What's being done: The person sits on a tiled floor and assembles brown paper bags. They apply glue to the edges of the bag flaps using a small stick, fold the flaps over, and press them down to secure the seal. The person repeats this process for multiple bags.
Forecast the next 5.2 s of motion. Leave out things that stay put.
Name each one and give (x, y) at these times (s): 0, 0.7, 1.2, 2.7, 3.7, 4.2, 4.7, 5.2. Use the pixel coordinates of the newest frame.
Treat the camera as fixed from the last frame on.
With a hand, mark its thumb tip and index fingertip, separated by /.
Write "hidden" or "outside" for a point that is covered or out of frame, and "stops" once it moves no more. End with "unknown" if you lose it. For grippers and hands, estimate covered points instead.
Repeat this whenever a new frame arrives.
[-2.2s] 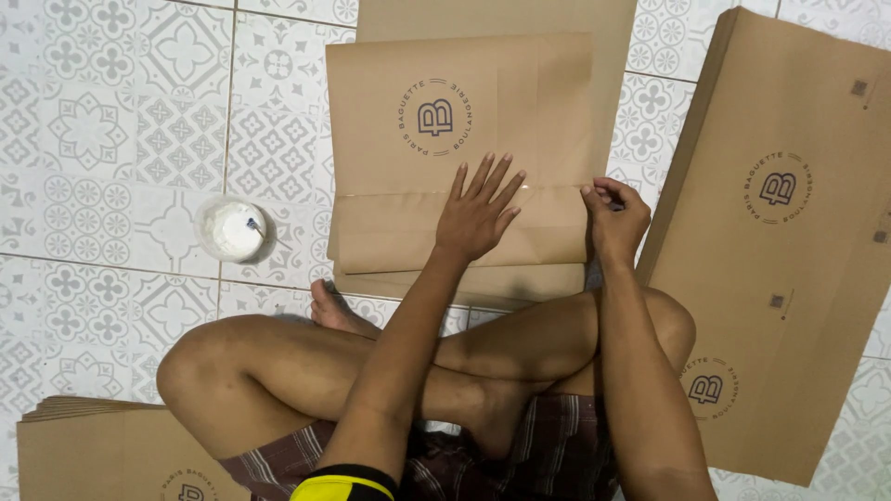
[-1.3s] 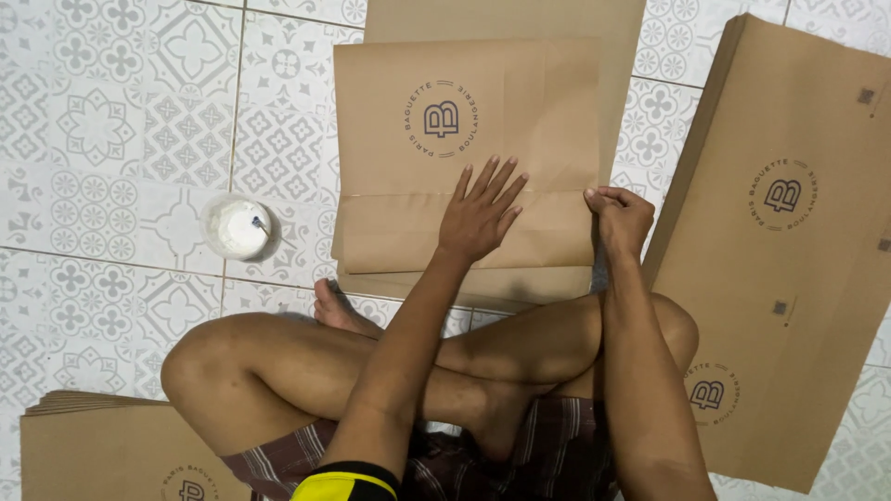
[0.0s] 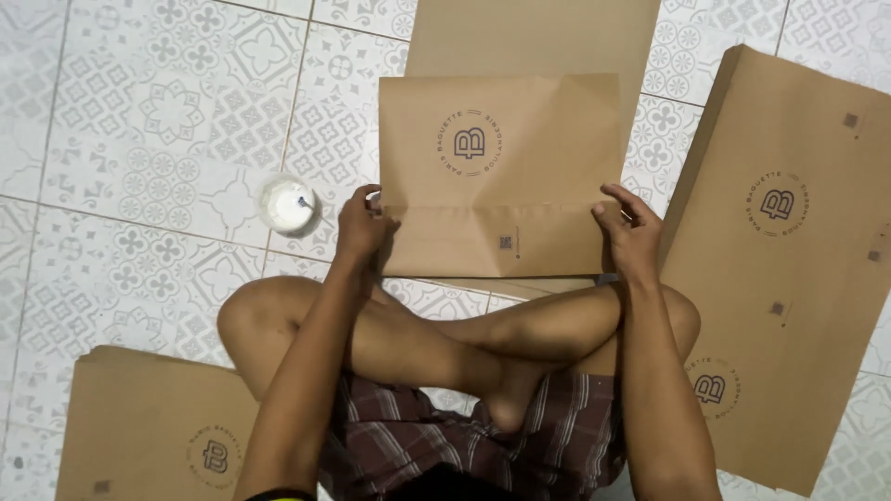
left hand: (397, 223)/(379, 189) (385, 225)/(363, 167) (394, 209)/(383, 181) (381, 196)/(375, 179) (500, 232)/(492, 198) (394, 222)/(387, 189) (436, 240)/(442, 208) (438, 240)/(442, 207)
right hand: (595, 207)/(611, 184) (613, 230)/(630, 206) (602, 226)/(616, 202) (602, 208)/(603, 208) (508, 225)/(510, 198) (506, 225)/(509, 197) (501, 227)/(503, 199) (479, 243)/(492, 209)

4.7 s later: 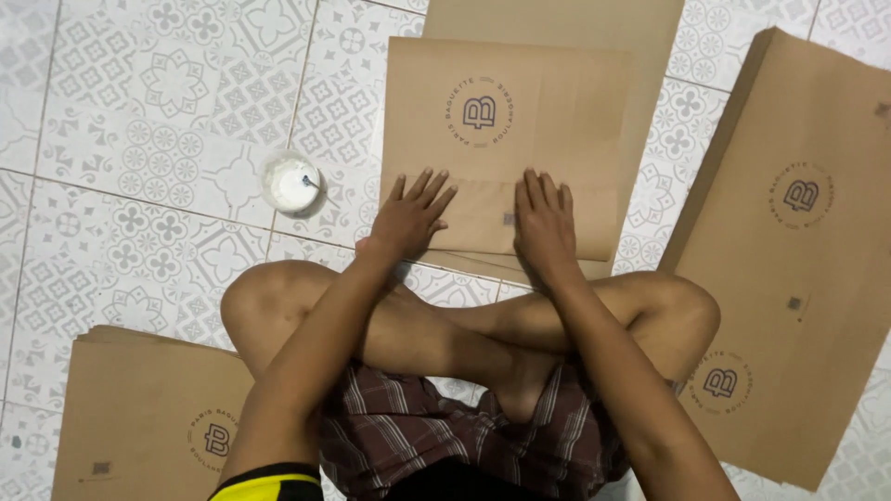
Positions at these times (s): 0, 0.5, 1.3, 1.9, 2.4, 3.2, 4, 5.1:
brown paper bag with logo: (504, 150) (504, 151) (504, 147) (503, 144) (518, 107) (538, 134) (537, 123) (539, 121)
left hand: (449, 223)/(455, 190) (450, 223)/(455, 190) (429, 207)/(406, 170) (399, 202)/(381, 165) (450, 199)/(444, 160) (490, 190)/(491, 156) (501, 184)/(493, 147) (504, 191)/(507, 151)
right hand: (517, 211)/(519, 182) (493, 228)/(507, 193) (589, 215)/(615, 196) (596, 209)/(618, 200) (522, 257)/(524, 256) (512, 221)/(520, 202) (495, 111)/(505, 82) outside

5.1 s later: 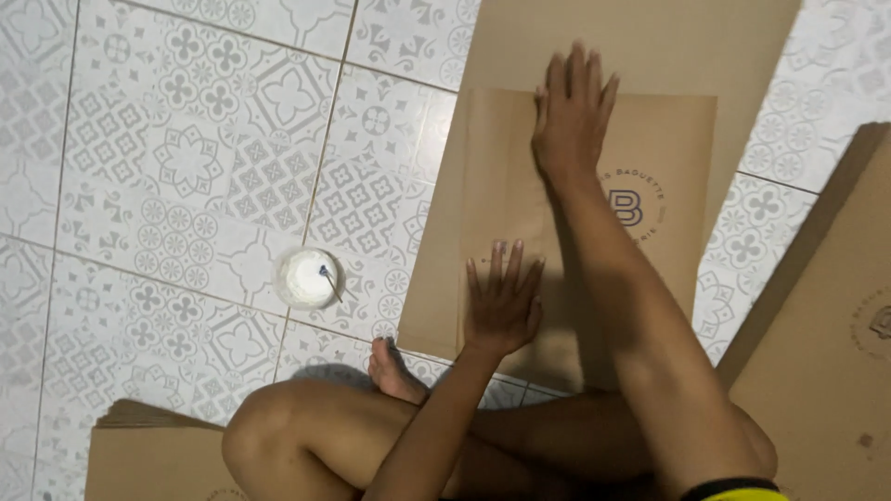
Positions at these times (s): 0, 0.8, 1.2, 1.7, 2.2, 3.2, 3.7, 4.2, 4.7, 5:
brown paper bag with logo: (582, 234) (578, 240) (581, 244) (575, 252) (560, 277) outside outside outside outside outside
left hand: (536, 299)/(542, 259) (533, 371)/(537, 333) (520, 414)/(523, 383) (467, 331)/(443, 293) (445, 336)/(436, 311) outside outside outside outside outside
right hand: (547, 89)/(556, 56) (531, 204)/(539, 166) (530, 203)/(539, 166) (660, 327)/(694, 296) (652, 338)/(669, 315) outside outside outside/(211, 480) (274, 493)/(252, 456) outside

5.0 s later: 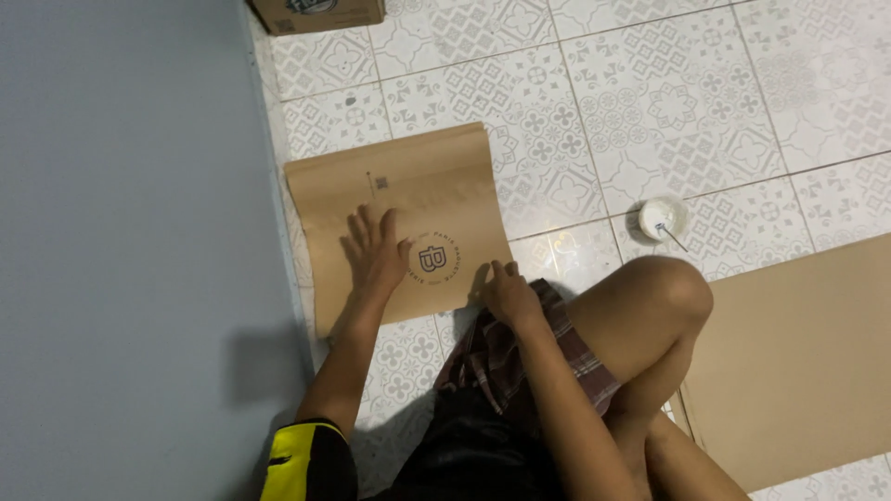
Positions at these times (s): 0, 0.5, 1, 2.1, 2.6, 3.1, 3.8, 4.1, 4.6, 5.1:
brown paper bag with logo: (402, 230) (399, 230) (404, 226) (403, 226) (408, 226) (404, 224) (412, 187) stops
brown paper bag sheet with logo on one side: (807, 362) (807, 362) (807, 362) (807, 362) (807, 362) (807, 362) (807, 362) (807, 362) outside outside
left hand: (408, 240)/(389, 210) (454, 175)/(442, 150) (370, 195)/(355, 171) (347, 162)/(340, 147) (335, 151)/(339, 149) (354, 205)/(325, 182) (576, 175)/(581, 147) (777, 285)/(783, 277) (695, 309)/(672, 293) (691, 297)/(702, 281)
right hand: (481, 297)/(493, 265) (485, 280)/(488, 252) (485, 277)/(490, 250) (486, 279)/(510, 246) (498, 260)/(516, 251) (497, 261)/(514, 251) (816, 352)/(813, 336) (815, 442)/(822, 447) (785, 454)/(788, 474) (833, 478)/(844, 482)

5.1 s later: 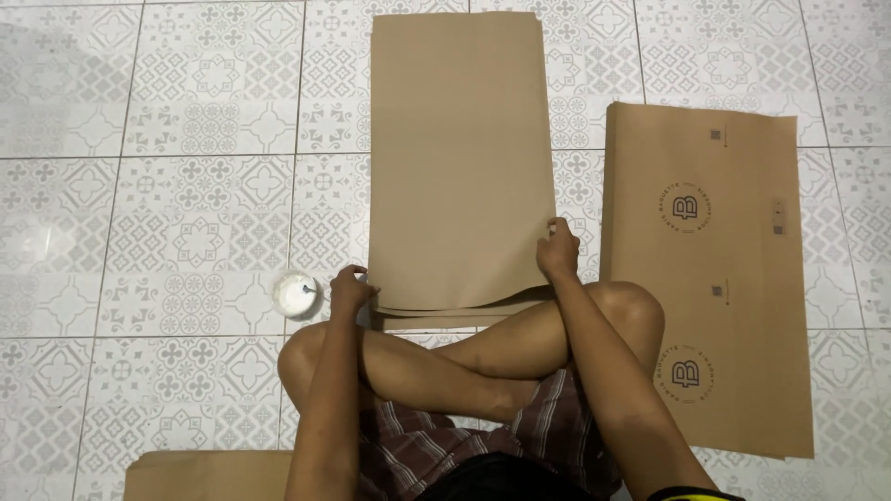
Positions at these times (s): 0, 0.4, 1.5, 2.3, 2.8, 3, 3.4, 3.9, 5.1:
brown paper bag sheet with logo on one side: (461, 160) (457, 167) (477, 294) (477, 275) (496, 274) (501, 315) (516, 423) (533, 431) (468, 382)
left hand: (372, 289)/(363, 271) (356, 275)/(350, 252) (389, 254)/(378, 244) (381, 238)/(369, 214) (358, 248)/(353, 224) (348, 291)/(352, 281) (346, 335)/(350, 329) (376, 369)/(364, 316) (357, 313)/(355, 297)
right hand: (544, 239)/(551, 226) (547, 234)/(545, 223) (546, 224)/(566, 209) (552, 206)/(560, 192) (628, 244)/(664, 238) (651, 286)/(666, 271) (678, 321)/(673, 307) (670, 332)/(670, 299) (474, 323)/(466, 295)

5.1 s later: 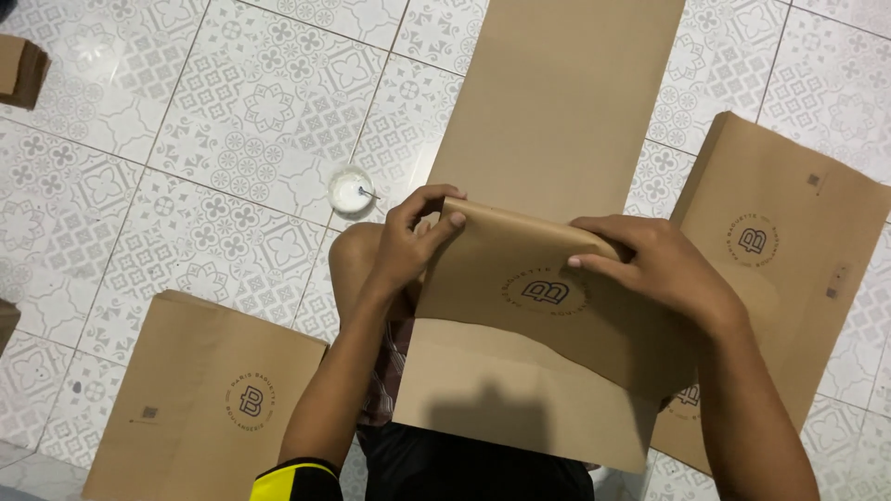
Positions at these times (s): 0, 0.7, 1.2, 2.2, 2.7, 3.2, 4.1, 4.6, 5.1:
brown paper bag sheet with logo on one side: (550, 313) (552, 299) (556, 305) (566, 297) (581, 304) (582, 307) (590, 309) (585, 306) (581, 304)
left hand: (461, 214)/(460, 199) (464, 210)/(458, 202) (474, 209)/(473, 199) (539, 228)/(542, 205) (591, 230)/(580, 229) (616, 235)/(607, 236) (681, 263)/(669, 259) (722, 277)/(719, 265) (750, 286)/(744, 269)
right hand: (575, 261)/(568, 234) (600, 244)/(580, 219) (537, 239)/(525, 214) (586, 256)/(580, 223) (619, 267)/(617, 242) (652, 275)/(661, 252) (714, 296)/(729, 273) (725, 288)/(747, 269) (737, 278)/(748, 273)

